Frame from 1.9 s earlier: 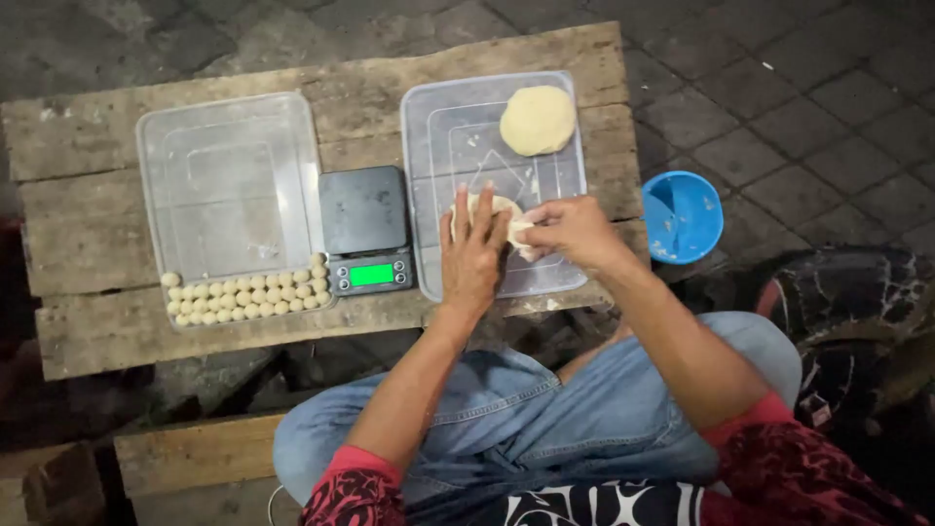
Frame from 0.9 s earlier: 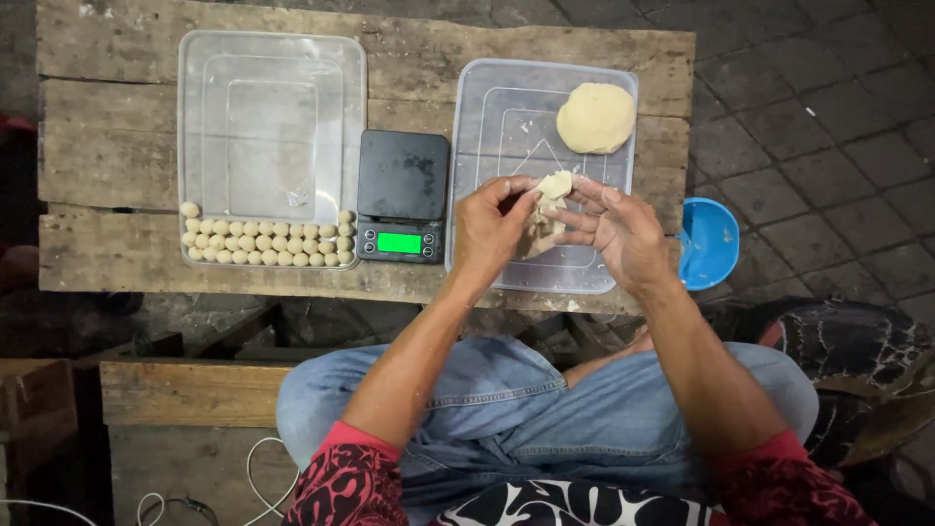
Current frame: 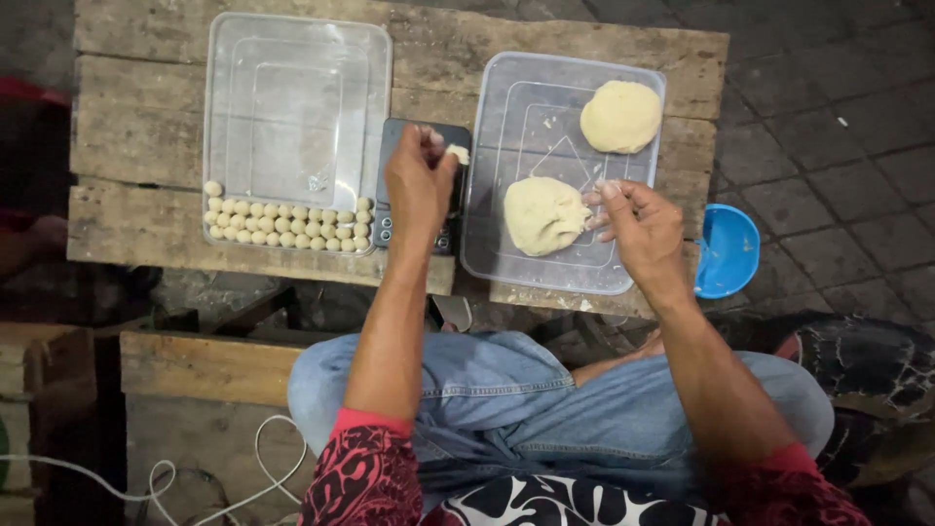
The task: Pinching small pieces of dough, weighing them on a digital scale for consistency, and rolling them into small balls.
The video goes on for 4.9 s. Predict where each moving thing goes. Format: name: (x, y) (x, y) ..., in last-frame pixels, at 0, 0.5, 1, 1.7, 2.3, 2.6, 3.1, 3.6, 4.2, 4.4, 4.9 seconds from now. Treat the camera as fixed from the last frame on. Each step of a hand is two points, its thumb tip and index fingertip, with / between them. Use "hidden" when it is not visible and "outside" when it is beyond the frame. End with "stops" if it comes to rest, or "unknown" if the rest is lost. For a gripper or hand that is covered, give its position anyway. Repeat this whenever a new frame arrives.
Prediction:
small dough piece: (457, 153) (428, 159) (418, 164) (448, 165) (571, 198) (585, 205) hidden hidden hidden hidden hidden
left hand: (453, 160)/(440, 145) (414, 171)/(412, 156) (376, 122)/(386, 118) (433, 165)/(434, 164) (560, 196)/(555, 180) (569, 188)/(573, 191) (584, 210)/(606, 233) (543, 284)/(537, 247) (546, 371)/(573, 335) (577, 377)/(617, 344) (592, 421)/(597, 343)
right hand: (605, 187)/(599, 186) (600, 192)/(600, 188) (596, 206)/(608, 207) (582, 214)/(584, 201) (576, 213)/(590, 199) (582, 212)/(601, 199) (590, 247)/(587, 176) (570, 280)/(581, 203) (542, 508)/(552, 422) (582, 500)/(620, 397) (591, 476)/(610, 386)

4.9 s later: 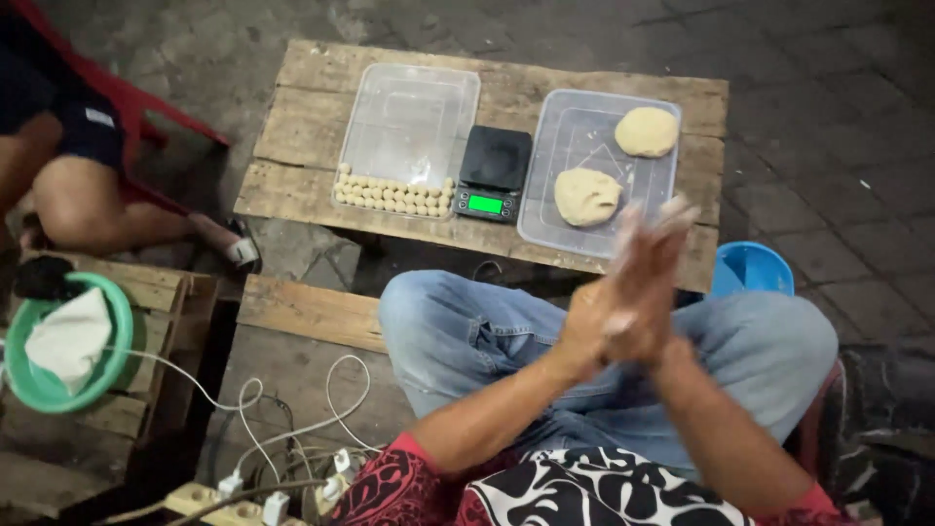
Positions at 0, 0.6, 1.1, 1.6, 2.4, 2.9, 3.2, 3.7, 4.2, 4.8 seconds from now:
small dough piece: hidden hidden (355, 140) (342, 158) (356, 147) stops
small dough piece: hidden hidden hidden hidden hidden hidden hidden (616, 199) (611, 206) (630, 167)
left hand: (621, 301)/(627, 253) (604, 209)/(619, 215) (362, 148)/(362, 136) (329, 173)/(331, 148) (504, 103)/(492, 105) (650, 152)/(629, 167) (602, 173)/(588, 167) (604, 212)/(609, 181) (600, 206)/(602, 182) (608, 202)/(593, 153)
right hand: (618, 303)/(634, 220) (611, 211)/(613, 152) (653, 146)/(632, 121) (648, 146)/(625, 131) (642, 172)/(649, 164) (611, 206)/(627, 175) (604, 218)/(613, 186) (605, 210)/(613, 196) (613, 215)/(620, 202) (652, 170)/(647, 164)

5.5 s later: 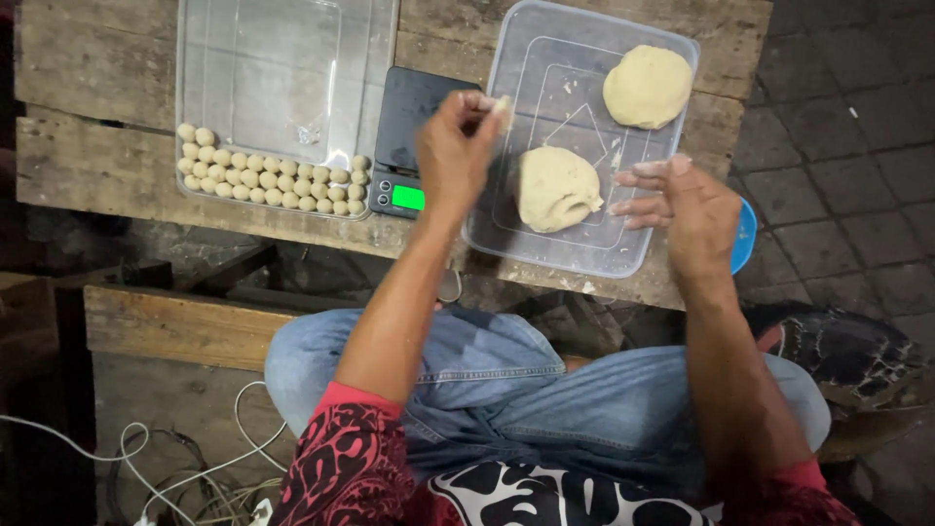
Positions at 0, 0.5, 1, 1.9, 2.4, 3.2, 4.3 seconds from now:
small dough piece: (500, 108) (439, 125) (442, 125) (559, 137) (611, 174) hidden hidden
left hand: (500, 124)/(487, 106) (414, 129)/(416, 103) (416, 105)/(405, 81) (555, 149)/(544, 129) (596, 162)/(596, 172) (592, 210)/(620, 163) (577, 195)/(604, 172)
right hand: (673, 166)/(641, 171) (647, 177)/(641, 171) (645, 179)/(647, 172) (595, 194)/(612, 157) (610, 184)/(629, 151) (589, 251)/(600, 159) (573, 270)/(584, 179)

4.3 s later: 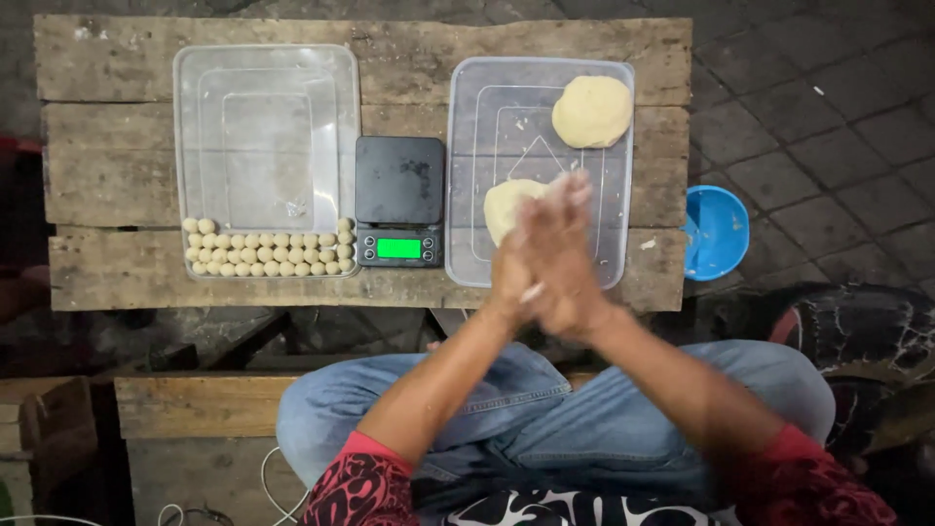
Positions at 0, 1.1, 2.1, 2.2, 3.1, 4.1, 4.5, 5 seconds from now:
small dough piece: hidden hidden hidden (411, 203) (211, 228) (223, 224) stops
small dough piece: hidden hidden hidden hidden hidden (556, 204) (558, 214) (577, 219)
left hand: (529, 228)/(553, 203) (525, 267)/(518, 210) (494, 201)/(503, 205) (438, 202)/(438, 190) (210, 245)/(207, 218) (547, 237)/(542, 189) (539, 224)/(540, 190) (542, 231)/(540, 189)
right hand: (529, 297)/(520, 215) (479, 288)/(464, 205) (535, 238)/(532, 152) (555, 211)/(554, 126) (548, 186)/(546, 148) (550, 214)/(554, 197) (558, 218)/(564, 198) (584, 216)/(589, 201)

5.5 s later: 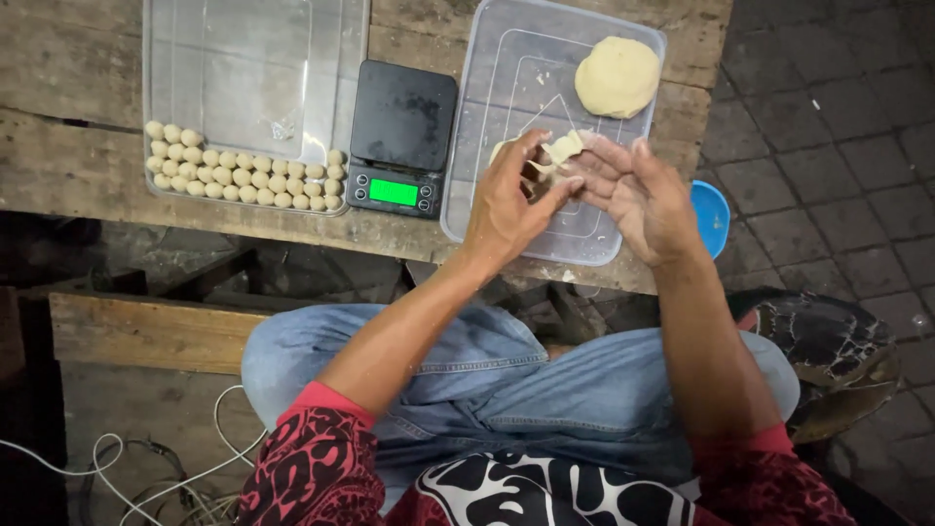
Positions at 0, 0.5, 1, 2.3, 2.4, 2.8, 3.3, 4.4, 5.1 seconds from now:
small dough piece: (562, 148) (552, 156) (550, 157) (488, 120) (459, 109) (421, 116) (415, 122) (415, 122) (423, 116)
left hand: (576, 184)/(549, 133) (534, 155)/(535, 139) (543, 154)/(537, 141) (486, 137)/(491, 111) (455, 124)/(451, 91) (408, 134)/(415, 101) (529, 177)/(542, 148) (563, 171)/(554, 152) (419, 131)/(412, 115)
right hand: (654, 144)/(588, 138) (594, 158)/(569, 148) (632, 157)/(597, 129) (627, 153)/(634, 105) (614, 155)/(624, 117) (594, 186)/(598, 165) (566, 189)/(578, 169) (613, 164)/(603, 125) (620, 156)/(591, 137)

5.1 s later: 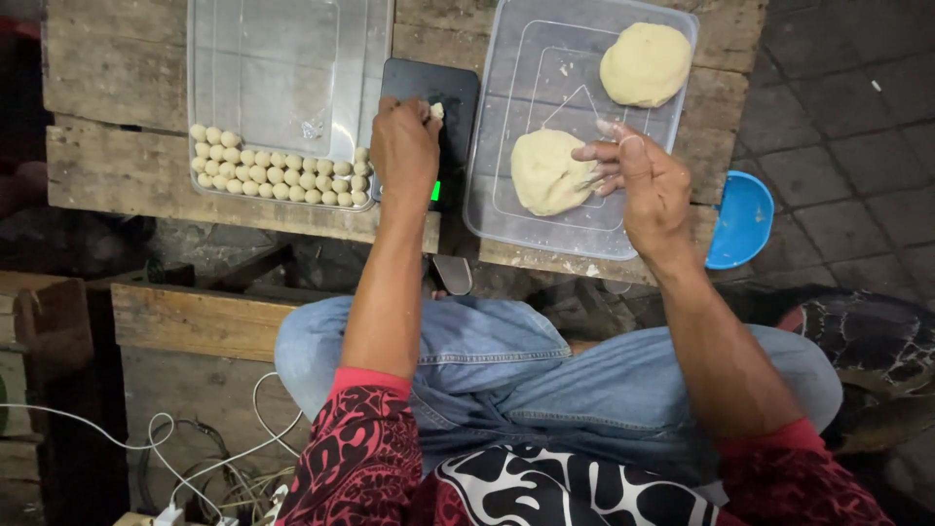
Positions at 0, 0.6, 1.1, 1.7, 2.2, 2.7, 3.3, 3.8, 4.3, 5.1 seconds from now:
small dough piece: (435, 111) (574, 158) (581, 147) (527, 145) hidden hidden hidden hidden hidden hidden
left hand: (432, 127)/(425, 111) (562, 174)/(561, 150) (550, 137)/(553, 121) (508, 103)/(529, 97) (589, 138)/(580, 105) (569, 122)/(577, 92) (575, 155)/(589, 144) (634, 233)/(616, 174) (583, 207)/(598, 216) (593, 200)/(597, 207)
right hand: (629, 145)/(601, 127) (572, 169)/(587, 140) (582, 158)/(598, 133) (512, 171)/(532, 130) (611, 175)/(692, 90) (581, 193)/(662, 93) (579, 187)/(613, 121) (590, 227)/(619, 133) (581, 216)/(605, 125) (589, 218)/(604, 113)

